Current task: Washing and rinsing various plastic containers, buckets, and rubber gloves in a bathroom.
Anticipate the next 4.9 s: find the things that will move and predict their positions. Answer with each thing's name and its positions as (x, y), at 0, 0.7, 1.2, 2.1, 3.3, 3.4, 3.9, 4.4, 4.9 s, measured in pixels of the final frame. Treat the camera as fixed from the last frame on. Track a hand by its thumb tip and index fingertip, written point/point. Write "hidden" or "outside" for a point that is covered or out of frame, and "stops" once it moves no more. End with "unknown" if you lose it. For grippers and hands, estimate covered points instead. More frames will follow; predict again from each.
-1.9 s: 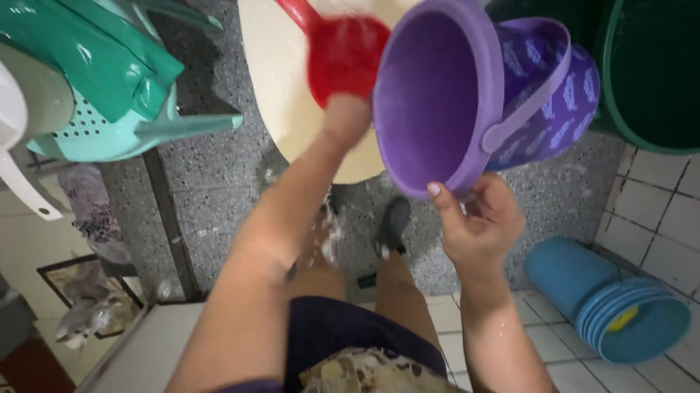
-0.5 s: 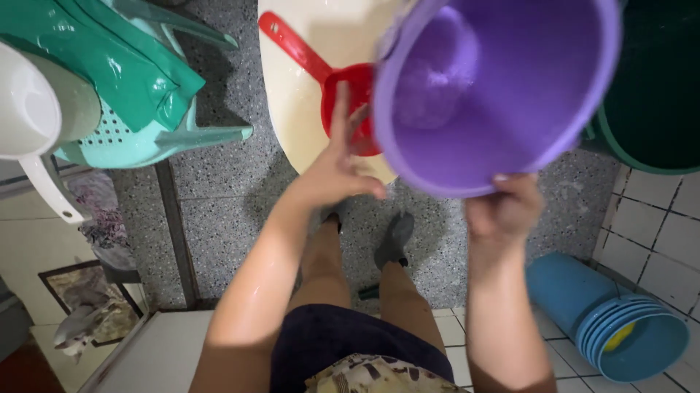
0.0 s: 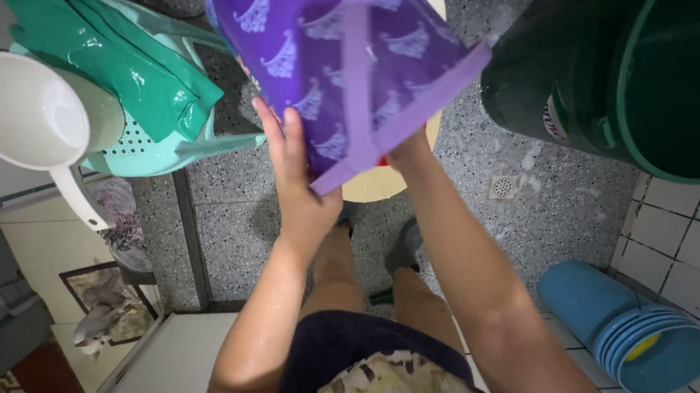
purple patterned bucket: (345, 76) (346, 92) (232, 76) (591, 135) (264, 234) (226, 213) (327, 95) (339, 55) (339, 55)
red plastic dipper: (383, 162) (408, 129) (421, 112) (537, 239) (487, 260) (450, 238) (488, 226) (351, 183) outside
left hand: (339, 154)/(288, 117) (345, 159)/(328, 136) (257, 180)/(180, 136) (430, 194)/(438, 142) (281, 248)/(245, 227) (259, 238)/(231, 217) (321, 134)/(293, 125) (266, 112)/(261, 99) unknown
right hand: (363, 132)/(360, 106) (369, 143)/(373, 116) (399, 153)/(408, 156) (520, 230)/(502, 210) (530, 215)/(497, 196) (506, 197)/(476, 181) (543, 203)/(524, 173) (455, 174)/(463, 164) (132, 111)/(137, 84)

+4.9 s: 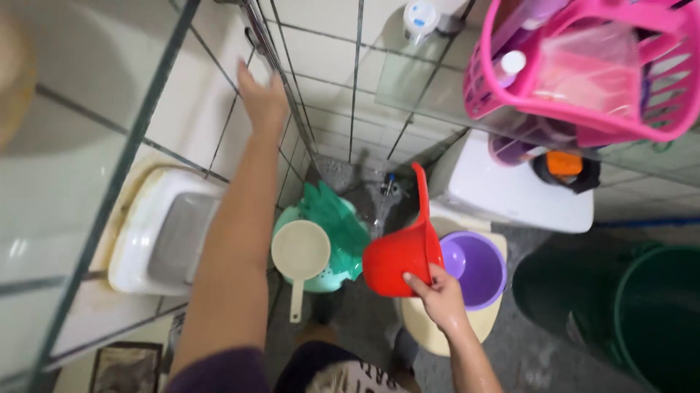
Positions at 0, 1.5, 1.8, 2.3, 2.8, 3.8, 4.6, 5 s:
red plastic dipper: (402, 260) (508, 388) (501, 390) outside outside (490, 385) (472, 378) (457, 374)
chrome bidet sprayer: hidden outside (467, 392) outside outside (467, 375) (455, 373) (449, 379)
dark gray rubber boot: hidden hidden hidden outside outside outside (405, 387) hidden
left hand: (276, 75)/(238, 58) (464, 384)/(477, 381) (457, 384)/(474, 382) outside outside (463, 384)/(470, 379) (446, 372)/(450, 364) (438, 378)/(440, 365)
right hand: (409, 277)/(408, 265) outside outside outside outside outside outside outside

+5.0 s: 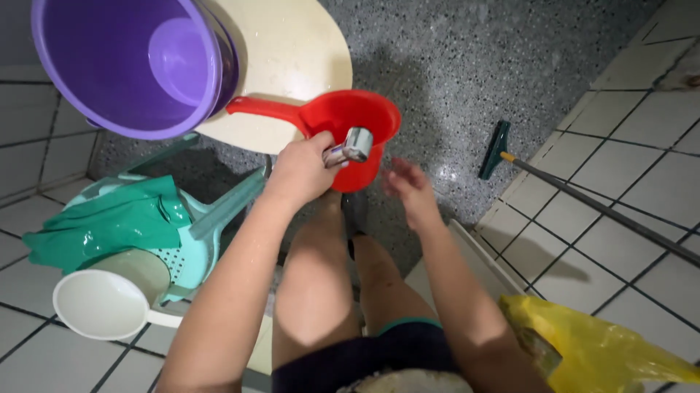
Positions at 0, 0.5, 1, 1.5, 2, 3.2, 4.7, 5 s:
red plastic dipper: (350, 131) (352, 127) (354, 129) (302, 112) (310, 115) (315, 117) (324, 154) (364, 176)
chrome bidet sprayer: (352, 146) (356, 147) (365, 160) (329, 144) (327, 144) (334, 153) (339, 180) (364, 196)
left hand: (343, 165)/(329, 153) (348, 164)/(337, 156) (349, 180)/(335, 157) (332, 162)/(307, 149) (336, 163)/(312, 155) (338, 167)/(315, 152) (331, 193)/(312, 183) (361, 213)/(344, 194)
right hand: (393, 175)/(393, 160) (392, 176)/(393, 155) (380, 188)/(382, 153) (394, 194)/(392, 180) (406, 209)/(406, 196) (374, 199)/(370, 176) (368, 185)/(353, 178) (358, 177)/(352, 185)

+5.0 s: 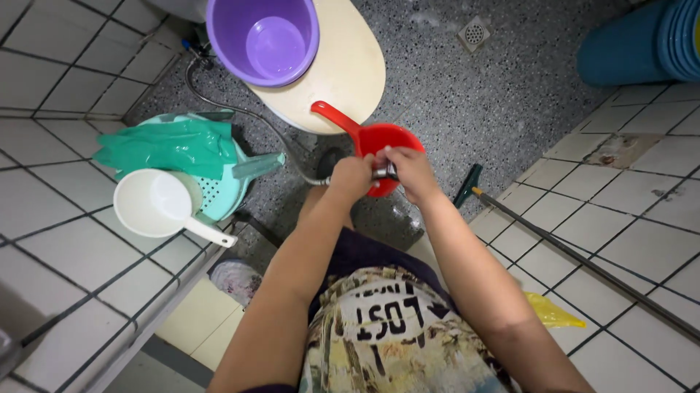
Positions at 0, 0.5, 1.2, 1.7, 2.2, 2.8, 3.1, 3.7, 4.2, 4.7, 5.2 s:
red plastic dipper: (388, 153) (403, 157) (418, 108) (385, 103) (340, 74) (362, 77) (362, 77) (381, 105) (401, 109) (417, 131) (404, 138)
chrome bidet sprayer: (382, 171) (408, 190) (407, 147) (419, 154) (382, 148) (366, 159) (356, 151) (353, 154) (370, 149) (378, 147) (380, 155)
left hand: (376, 184)/(368, 167) (388, 190)/(385, 178) (387, 140)/(388, 134) (387, 168)/(391, 138) (362, 137)/(350, 110) (356, 160)/(355, 148) (350, 162)/(345, 148) (343, 163)/(341, 155) (357, 158)/(357, 146) (360, 153)/(360, 143) (361, 155)/(362, 150)
right hand: (388, 148)/(381, 155) (409, 142)/(403, 143) (421, 123)/(422, 111) (410, 142)/(421, 140) (379, 139)/(378, 141) (393, 108)/(378, 114) (352, 120)/(364, 94) (371, 143)/(356, 120) (383, 149)/(373, 127) (454, 144)/(432, 129) (446, 136)/(423, 127)

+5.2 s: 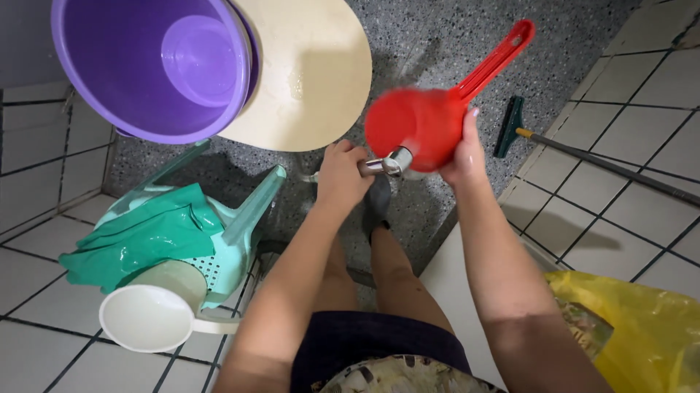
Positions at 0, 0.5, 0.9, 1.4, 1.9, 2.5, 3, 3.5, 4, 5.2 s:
red plastic dipper: (416, 129) (419, 170) (437, 113) (460, 88) (443, 83) (380, 120) (385, 84) (309, 72) (308, 83) (308, 83)
chrome bidet sprayer: (389, 164) (410, 152) (404, 159) (392, 165) (393, 166) (332, 162) (353, 194) (305, 163) (326, 154) (338, 189)
left hand: (365, 172)/(364, 164) (377, 166)/(381, 154) (378, 177)/(378, 161) (369, 183)/(366, 177) (368, 183)/(365, 178) (329, 180)/(321, 179) (347, 210)/(340, 195) (311, 188)/(299, 189) (322, 171)/(310, 174) (320, 57)/(324, 60)
right hand: (477, 108)/(438, 100) (458, 133)/(439, 137) (427, 140)/(428, 124) (413, 129)/(410, 95) (404, 104)/(421, 102) (424, 97)/(418, 87) (378, 138)/(374, 119) (343, 122)/(310, 102) (318, 82)/(322, 92) (310, 184)/(317, 179)

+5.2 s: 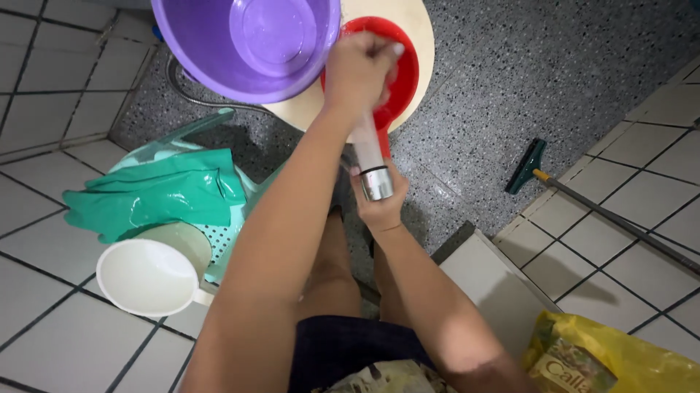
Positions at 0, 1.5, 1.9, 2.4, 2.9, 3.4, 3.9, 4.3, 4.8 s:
red plastic dipper: (377, 74) (380, 46) (457, 56) (372, 53) (366, 61) stops
chrome bidet sprayer: (376, 183) (384, 181) (428, 183) (417, 172) (350, 204) (312, 228) (293, 270) (333, 231) (356, 232)
white plastic dipper: (152, 272) (152, 272) (152, 272) (152, 272) (152, 272) (152, 272) (153, 251) (214, 186) (308, 160)
left hand: (395, 46)/(397, 51) (402, 118)/(401, 99) (383, 47)/(385, 44) (371, 112)/(375, 93) (302, 136)/(294, 122) (244, 163)/(254, 175) (235, 265)/(192, 261) (291, 245)/(262, 211) (299, 179)/(291, 163)
right hand: (350, 172)/(357, 169) (372, 170)/(376, 183) (397, 166)/(404, 169) (394, 172)/(396, 184) (343, 207)/(350, 197) (307, 222)/(311, 215) (301, 266)/(303, 258) (330, 228)/(334, 222) (367, 227)/(367, 221)

